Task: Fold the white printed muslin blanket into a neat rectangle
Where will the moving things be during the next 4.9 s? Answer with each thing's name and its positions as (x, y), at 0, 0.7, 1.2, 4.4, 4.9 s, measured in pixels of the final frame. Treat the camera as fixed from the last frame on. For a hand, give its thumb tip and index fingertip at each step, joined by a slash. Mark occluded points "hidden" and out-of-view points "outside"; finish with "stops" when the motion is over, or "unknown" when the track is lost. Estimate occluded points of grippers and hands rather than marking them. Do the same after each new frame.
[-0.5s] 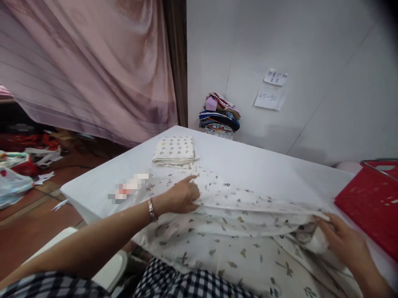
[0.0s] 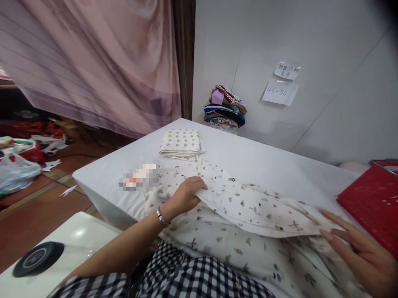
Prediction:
left hand: (203, 192)/(207, 191) (211, 202)/(215, 192) (218, 205)/(218, 206) (223, 191)/(224, 187) (230, 202)/(231, 200)

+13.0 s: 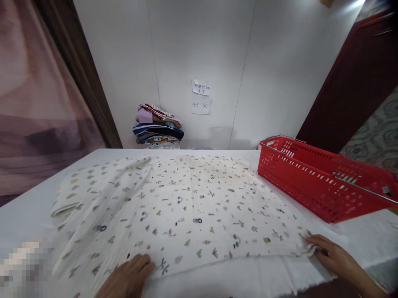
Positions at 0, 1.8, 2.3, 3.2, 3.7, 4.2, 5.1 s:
white printed muslin blanket: (183, 211) (181, 200) (181, 201) (192, 208) (196, 211) (185, 211) (181, 215)
right hand: (315, 252)/(306, 241) (242, 162)/(245, 161) (247, 160)/(249, 157) (249, 193)/(249, 187) unknown

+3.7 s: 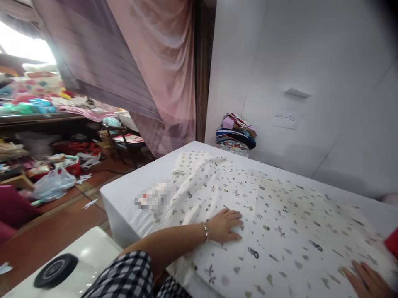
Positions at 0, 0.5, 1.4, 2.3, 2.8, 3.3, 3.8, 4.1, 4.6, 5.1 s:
white printed muslin blanket: (261, 228) (250, 220) (245, 220) (243, 219) (243, 198) (236, 193) (237, 209) (246, 222) (252, 237) (255, 245)
left hand: (241, 242)/(245, 225) (177, 182)/(178, 179) (174, 174)/(178, 171) (189, 200)/(192, 202) (193, 202)/(195, 205) (193, 203)/(195, 206) (187, 204)/(189, 205) (174, 207)/(174, 211) (164, 212)/(160, 216) (154, 219)/(154, 224)

